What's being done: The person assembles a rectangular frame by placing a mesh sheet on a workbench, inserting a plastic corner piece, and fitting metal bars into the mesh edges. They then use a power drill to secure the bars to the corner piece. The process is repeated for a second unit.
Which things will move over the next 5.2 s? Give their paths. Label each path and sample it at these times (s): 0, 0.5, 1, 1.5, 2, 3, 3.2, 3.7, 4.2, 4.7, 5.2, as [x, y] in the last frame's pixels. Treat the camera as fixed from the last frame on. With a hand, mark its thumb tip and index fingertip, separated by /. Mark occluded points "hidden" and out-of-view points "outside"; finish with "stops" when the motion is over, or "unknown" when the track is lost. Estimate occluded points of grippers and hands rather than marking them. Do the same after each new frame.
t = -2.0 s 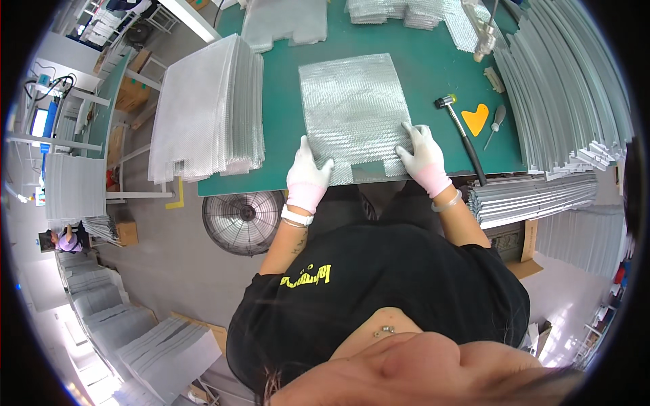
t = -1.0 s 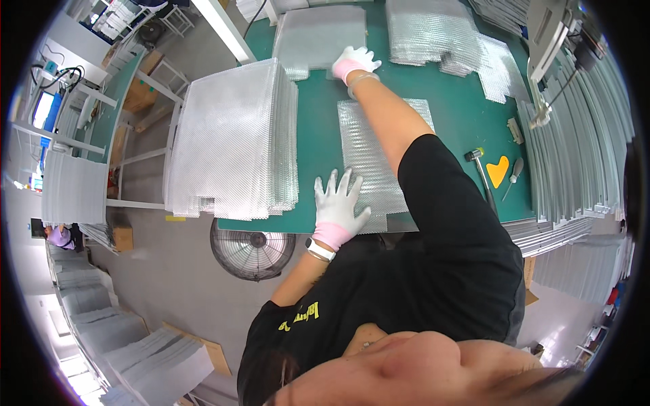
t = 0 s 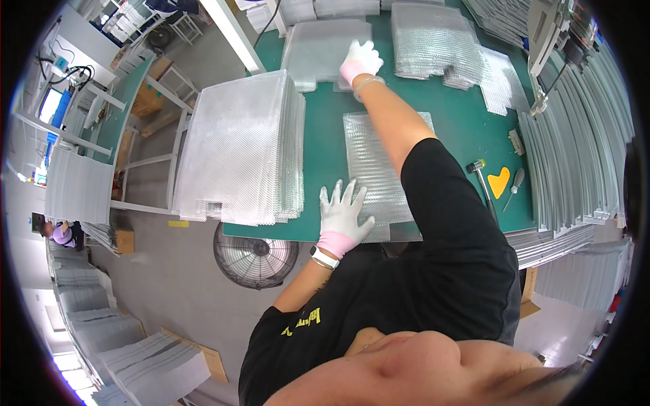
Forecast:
stack of silver mesh sheets: [380, 177] [380, 177] [380, 177] [380, 177] [380, 177] [380, 177] [380, 177] [380, 177] [380, 177] [380, 177] [391, 169]
fine gray mesh sheet: [327, 51] [350, 37] [403, 166] [397, 173] [402, 176] [402, 176] [402, 176] [402, 176] hidden hidden hidden
shiny coarse mesh sheet: [502, 81] [502, 81] [502, 81] [502, 81] [502, 81] [497, 79] [480, 47] [394, 132] [398, 157] [391, 168] [392, 169]
left hand: [370, 218]/[362, 187] [365, 213]/[356, 185] [370, 217]/[339, 188] [366, 208]/[339, 181] [361, 208]/[347, 176] [361, 210]/[354, 181] [363, 205]/[357, 177] [395, 197]/[391, 171] [372, 204]/[347, 169] [368, 206]/[349, 176] [366, 206]/[348, 177]
right hand: [348, 62]/[354, 47] [418, 34]/[427, 6] [444, 223]/[452, 198] [434, 214]/[439, 194] [452, 180]/[453, 169] [510, 60]/[523, 63] [484, 87]/[512, 74] [402, 233]/[427, 200] [441, 198]/[467, 158] [432, 203]/[445, 175] [431, 205]/[439, 182]

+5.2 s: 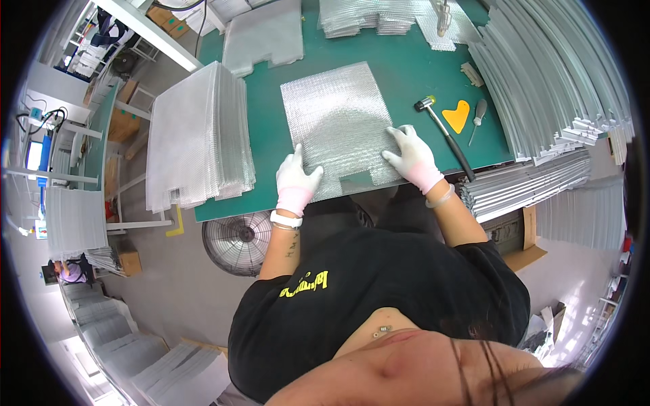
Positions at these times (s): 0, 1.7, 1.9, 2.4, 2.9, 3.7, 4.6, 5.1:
stack of silver mesh sheets: [340, 127] [343, 139] [343, 139] [343, 140] [343, 141] [344, 139] [353, 144] [359, 157]
olive plastic latch piece: hidden [342, 223] [355, 229] [364, 211] [362, 208] [362, 210] [389, 205] [402, 204]
left hand: [321, 168]/[298, 144] [321, 198]/[328, 196] [321, 207]/[325, 201] [342, 198]/[349, 199] [342, 202]/[348, 199] [358, 200]/[365, 201] [379, 176]/[386, 149] [390, 189]/[393, 160]
right hand: [387, 154]/[391, 129] [348, 220]/[350, 195] [361, 223]/[360, 200] [376, 201]/[366, 201] [368, 204]/[364, 204] [388, 183]/[383, 190] [394, 194]/[382, 198] [404, 190]/[396, 190]

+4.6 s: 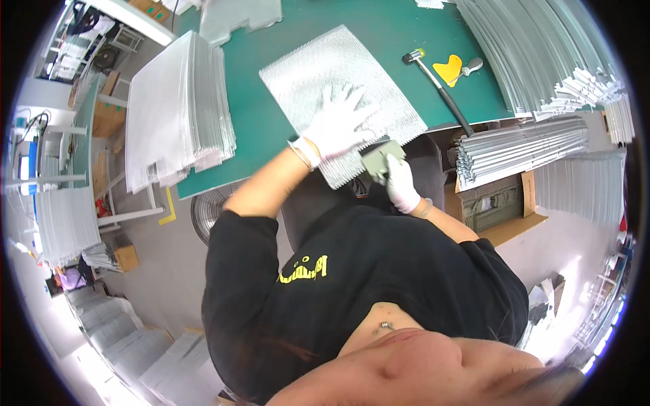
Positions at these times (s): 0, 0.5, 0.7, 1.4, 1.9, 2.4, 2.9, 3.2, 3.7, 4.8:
stack of silver mesh sheets: [340, 101] [348, 113] [348, 112] [349, 108] [352, 112] [350, 72] stops
olive plastic latch piece: [382, 158] [396, 157] [394, 158] [388, 156] [394, 162] [370, 114] stops
bendable aluminum frame bar: hidden hidden hidden hidden hidden hidden hidden [512, 151] [362, 160] [405, 114]
left hand: [370, 135]/[376, 105] [383, 148]/[384, 117] [383, 148]/[384, 117] [376, 145]/[381, 117] [378, 154]/[384, 128] [374, 152]/[386, 128] [374, 199]/[381, 184] [386, 187]/[393, 172] [145, 208]/[183, 189] [375, 109]/[390, 101]
right hand: [387, 155]/[374, 160] [397, 150]/[389, 151] [399, 147]/[389, 153] [389, 145]/[380, 148] [385, 150]/[376, 153] [466, 146]/[463, 140] [466, 150]/[468, 148] [436, 174]/[437, 169] [493, 148]/[479, 136] [409, 150]/[411, 124]

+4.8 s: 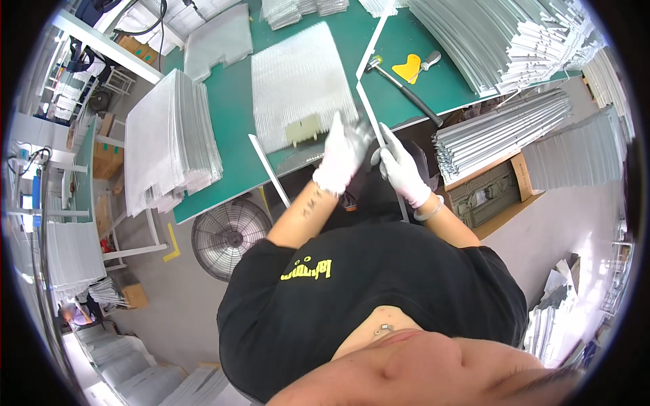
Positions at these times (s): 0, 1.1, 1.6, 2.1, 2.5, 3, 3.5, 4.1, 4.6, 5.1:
stack of silver mesh sheets: [303, 85] [303, 85] [303, 85] [308, 68] [303, 82] [205, 17] outside outside outside [284, 43]
olive plastic latch piece: [303, 129] [303, 129] [303, 129] [316, 124] [310, 137] [200, 122] [228, 46] [228, 49] [236, 38] [283, 103]
bendable aluminum frame bar: [372, 117] [379, 127] [391, 139] [397, 133] [403, 145] [361, 100] [361, 77] [357, 79] [361, 76] [379, 51]
left hand: [345, 119]/[358, 109] [362, 100]/[369, 100] [282, 136]/[285, 128] [278, 136]/[268, 123] [257, 162]/[252, 154] [178, 161]/[164, 145] [201, 85]/[186, 89] [201, 87]/[187, 72] [216, 80]/[203, 69] [251, 115]/[239, 96]
right hand: [380, 150]/[380, 126] [386, 142]/[381, 122] [364, 102]/[362, 102] [381, 101]/[382, 106] [388, 110]/[382, 104] [348, 47]/[368, 61] [359, 17]/[380, 29] [357, 17]/[356, 1] [352, 23]/[364, 29] [361, 68]/[355, 40]

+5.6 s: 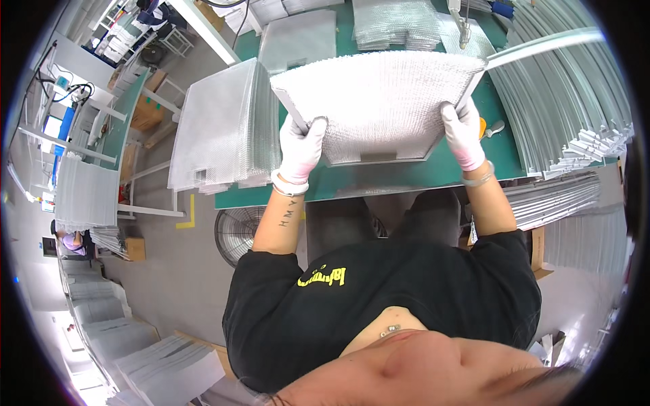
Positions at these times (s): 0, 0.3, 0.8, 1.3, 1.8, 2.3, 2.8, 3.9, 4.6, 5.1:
stack of silver mesh sheets: [378, 104] [376, 105] [381, 111] [388, 124] [400, 231] [388, 168] [397, 236] [391, 210] [387, 122] [386, 120]
olive plastic latch piece: [378, 157] [376, 154] [377, 157] [378, 154] [385, 166] [377, 149] [378, 172] [387, 160] [379, 152] [380, 159]
bendable aluminum frame bar: [457, 112] [454, 113] [466, 118] [459, 128] [459, 196] [462, 148] [460, 200] [460, 179] [456, 128] [460, 120]
left hand: [321, 117]/[313, 101] [316, 113]/[305, 90] [353, 158]/[317, 143] [317, 130]/[316, 111] [377, 206]/[385, 181] [316, 206]/[308, 194] [343, 193]/[356, 176] [381, 156]/[386, 159] [308, 116]/[300, 106] [306, 106]/[298, 99]
right hand: [444, 101]/[443, 82] [444, 98]/[448, 70] [404, 155]/[431, 130] [478, 93]/[472, 86] [476, 250]/[478, 244] [488, 172]/[481, 156] unknown

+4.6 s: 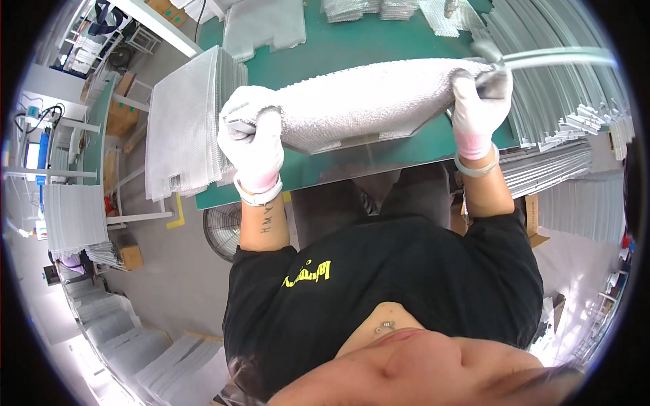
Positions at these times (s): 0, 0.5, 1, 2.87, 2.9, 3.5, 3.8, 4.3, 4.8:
stack of silver mesh sheets: [366, 104] [365, 103] [354, 118] [340, 113] [340, 108] [411, 63] [343, 93] [341, 85] [338, 82]
olive plastic latch piece: [360, 139] [361, 149] [359, 161] [347, 160] [349, 153] [298, 109] [275, 91] [279, 89] [274, 87]
bendable aluminum frame bar: [447, 108] [452, 98] [440, 131] [427, 129] [425, 124] [468, 60] [440, 107] [438, 103] [432, 105]
black-handled mallet: [453, 122] [453, 122] [453, 122] [453, 122] [453, 122] [459, 118] [479, 132] [485, 151] [522, 131]
left hand: [274, 107]/[263, 97] [271, 95]/[261, 89] [281, 105]/[272, 94] [264, 86]/[237, 75] [265, 86]/[237, 76] [420, 46]/[445, 18] [434, 84]/[452, 71] [424, 77]/[425, 67] [444, 86]/[430, 64]
right hand: [452, 68]/[485, 39] [475, 65]/[448, 24] [426, 86]/[397, 69] [392, 56]/[338, 39] [398, 50]/[347, 32] [460, 134]/[460, 121] [468, 149]/[466, 144] [464, 149]/[454, 143] [514, 138]/[509, 124]

